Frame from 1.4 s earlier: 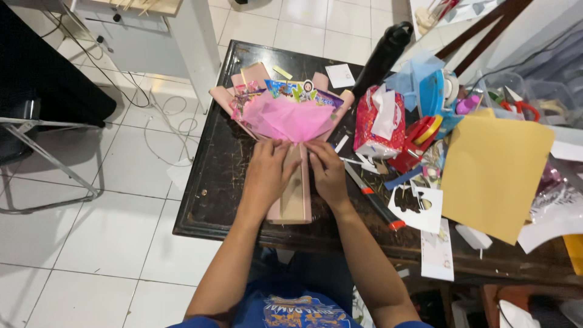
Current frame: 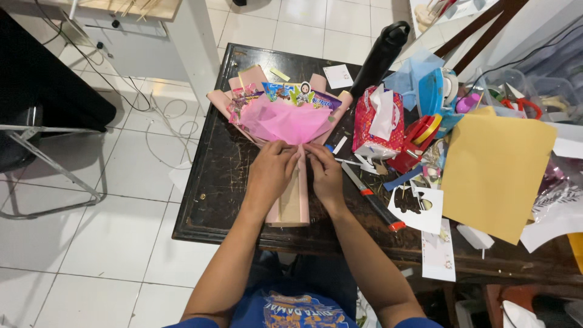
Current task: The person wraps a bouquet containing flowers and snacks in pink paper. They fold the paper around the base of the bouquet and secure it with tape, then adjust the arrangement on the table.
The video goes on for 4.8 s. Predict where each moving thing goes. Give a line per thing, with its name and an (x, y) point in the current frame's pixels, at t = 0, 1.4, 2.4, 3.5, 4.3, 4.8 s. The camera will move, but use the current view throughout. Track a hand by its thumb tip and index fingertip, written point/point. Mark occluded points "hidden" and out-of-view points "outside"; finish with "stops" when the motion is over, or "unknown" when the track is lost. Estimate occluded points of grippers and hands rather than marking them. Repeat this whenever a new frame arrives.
pink-wrapped flower and snack bouquet: (286, 126) (280, 127) (214, 99) (245, 160) (248, 159) (229, 116)
left hand: (300, 161)/(298, 158) (277, 163)/(267, 156) (210, 137)/(167, 115) (213, 193)/(194, 159) (224, 193)/(204, 159) (224, 165)/(191, 139)
right hand: (313, 162)/(305, 150) (299, 158)/(303, 154) (356, 147)/(350, 148) (359, 64)/(368, 65) (328, 95)/(332, 96) (352, 123)/(349, 124)

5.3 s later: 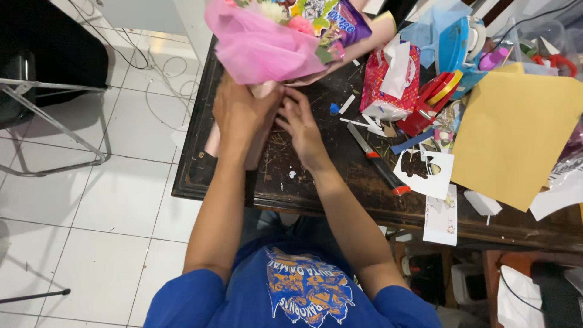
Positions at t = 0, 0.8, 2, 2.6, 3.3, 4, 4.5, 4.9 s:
pink-wrapped flower and snack bouquet: (273, 46) (274, 99) (280, 97) stops
left hand: (282, 97)/(247, 72) (194, 110)/(183, 100) (187, 106)/(174, 99) stops
right hand: (289, 108)/(288, 92) (322, 162)/(334, 143) (315, 171)/(332, 157) (315, 169)/(333, 157) (316, 171)/(334, 160) stops

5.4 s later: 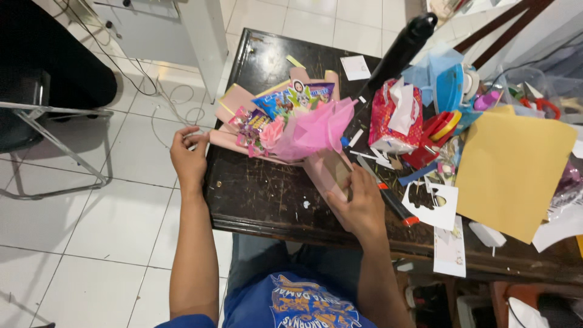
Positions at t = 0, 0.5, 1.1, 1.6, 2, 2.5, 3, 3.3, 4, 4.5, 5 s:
left hand: (208, 136)/(197, 130) (209, 140)/(200, 134) (211, 141)/(201, 134) (210, 141)/(199, 134) (211, 140)/(199, 134) (210, 140)/(200, 135) (219, 140)/(210, 130) (264, 146)/(258, 137) (273, 146)/(272, 136) stops
right hand: (330, 199)/(350, 193) (328, 200)/(347, 188) (317, 191)/(338, 179) stops

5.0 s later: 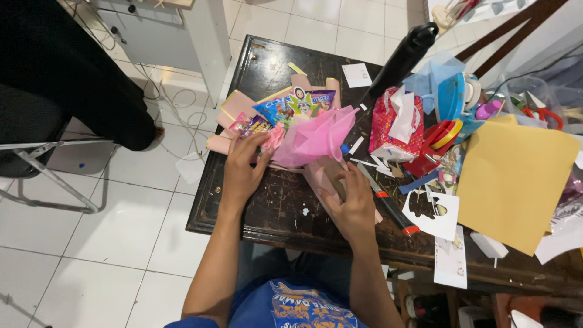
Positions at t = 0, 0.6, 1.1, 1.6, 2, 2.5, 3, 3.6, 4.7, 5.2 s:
pink-wrapped flower and snack bouquet: (296, 139) (295, 140) (296, 139) (298, 139) (300, 137) (300, 137) (300, 134) (299, 139) (295, 138) (345, 150)
left hand: (275, 155)/(272, 142) (268, 155)/(268, 151) (278, 161)/(275, 141) (278, 158)/(275, 142) (290, 154)/(282, 152) (332, 186)/(333, 181) (335, 180)/(342, 169) (332, 134)/(345, 101) (222, 159)/(215, 157) (232, 158)/(229, 155)
right hand: (319, 197)/(339, 186) (318, 197)/(340, 186) (319, 196)/(339, 186) (324, 208)/(344, 193) (334, 212)/(350, 198) (345, 185)/(354, 171) (354, 198)/(353, 189) (368, 218)/(366, 215) (306, 178)/(330, 165) (375, 203)/(400, 176)

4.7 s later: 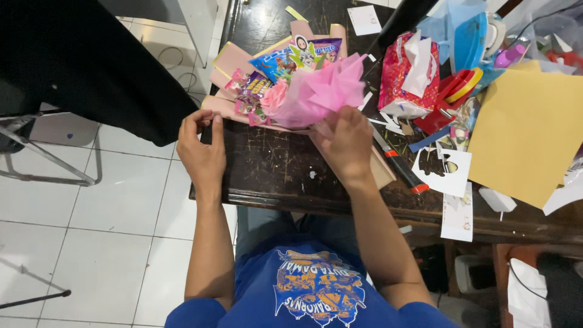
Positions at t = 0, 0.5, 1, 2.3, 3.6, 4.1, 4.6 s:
pink-wrapped flower and snack bouquet: (299, 95) (356, 107) (376, 122) (310, 129) (310, 131) (324, 130) (324, 133)
red tape dispenser with yellow roll: (449, 99) (449, 99) (449, 99) (449, 99) (449, 99) (449, 99) (464, 100)
left hand: (220, 121)/(212, 119) (231, 120)/(227, 117) (228, 110)/(234, 127) (267, 109)/(262, 111) (269, 111)/(263, 105) (364, 148)/(371, 133) (370, 151)/(370, 141)
right hand: (312, 139)/(337, 124) (386, 163)/(415, 133) (419, 185)/(435, 154) (347, 175)/(372, 160) (345, 172)/(369, 159) (441, 128)/(464, 121) (420, 121)/(448, 109)

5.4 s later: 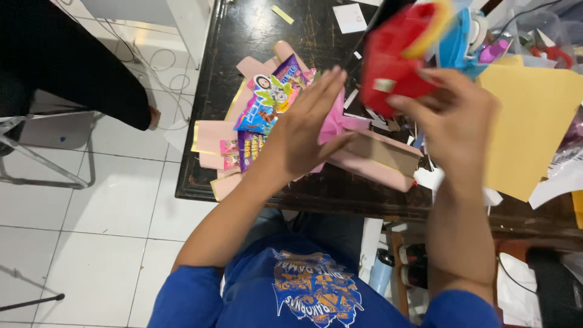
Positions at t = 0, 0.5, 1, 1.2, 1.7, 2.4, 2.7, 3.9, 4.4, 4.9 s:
pink-wrapped flower and snack bouquet: (287, 128) (287, 128) (287, 128) (287, 128) (287, 128) (320, 139) (373, 137) (362, 101) (398, 116) (475, 193)
red tape dispenser with yellow roll: (401, 56) (239, 14) outside (235, 7) stops
left hand: (359, 139)/(346, 79) (262, 53)/(232, 19) (250, 21)/outside (249, 40)/(227, 11) (247, 104)/(236, 82) (344, 199)/(339, 183) (379, 200)/(368, 169) (347, 158)/(335, 142) (370, 167)/(360, 153) (421, 224)/(424, 198)
right hand: (391, 106)/(417, 77) (256, 73)/(246, 23) (335, 90)/(329, 79) (344, 105)/(340, 80) (363, 142)/(366, 121) (353, 188)/(377, 156) (372, 202)/(409, 173) (362, 163)/(373, 148) (387, 177)/(404, 154) (422, 240)/(445, 233)

